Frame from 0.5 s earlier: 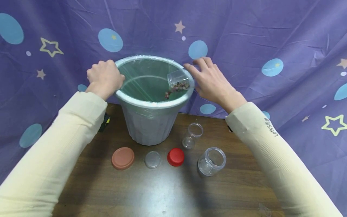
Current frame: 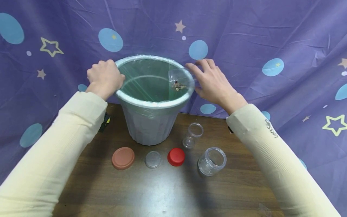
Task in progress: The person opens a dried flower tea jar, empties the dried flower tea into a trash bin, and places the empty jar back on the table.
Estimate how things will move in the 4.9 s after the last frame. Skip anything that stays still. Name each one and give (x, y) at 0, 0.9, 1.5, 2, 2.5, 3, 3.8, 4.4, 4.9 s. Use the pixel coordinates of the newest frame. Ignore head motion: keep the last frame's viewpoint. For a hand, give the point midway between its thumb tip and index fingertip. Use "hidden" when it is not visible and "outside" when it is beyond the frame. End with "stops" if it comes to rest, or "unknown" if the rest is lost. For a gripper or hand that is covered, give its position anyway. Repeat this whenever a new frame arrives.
tall clear plastic jar: (188, 78) (194, 72) (190, 70) (189, 75) (188, 75) (185, 75) (181, 78) stops
dried flower tea: (178, 86) (179, 78) (177, 77) (179, 86) (179, 86) (180, 88) hidden hidden hidden
right hand: (188, 75) (195, 74) (196, 69) (193, 68) (192, 65) (186, 63) (181, 69) (179, 69) (183, 69)

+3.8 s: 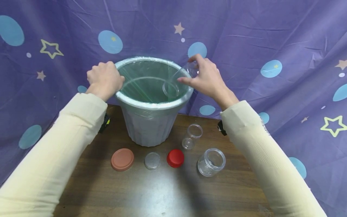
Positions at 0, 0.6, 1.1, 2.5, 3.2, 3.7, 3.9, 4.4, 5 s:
tall clear plastic jar: (181, 80) (180, 81) (180, 79) (184, 80) (191, 76) (198, 76) (201, 80) (209, 86) (218, 93)
right hand: (180, 70) (178, 71) (182, 70) (180, 79) (181, 73) (191, 71) (194, 72) (205, 74) (213, 84)

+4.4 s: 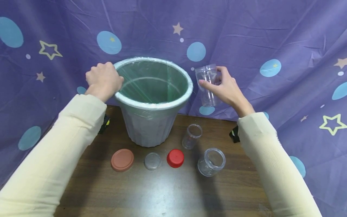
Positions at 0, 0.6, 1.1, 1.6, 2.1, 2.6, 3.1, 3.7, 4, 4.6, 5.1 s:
tall clear plastic jar: (208, 86) (217, 93) (219, 99) (219, 107) (218, 116) (218, 124) (216, 128) (213, 133) (211, 134) stops
right hand: (204, 74) (212, 84) (215, 91) (214, 99) (215, 107) (215, 115) (213, 120) (212, 126) (211, 129) (209, 131) (209, 133)

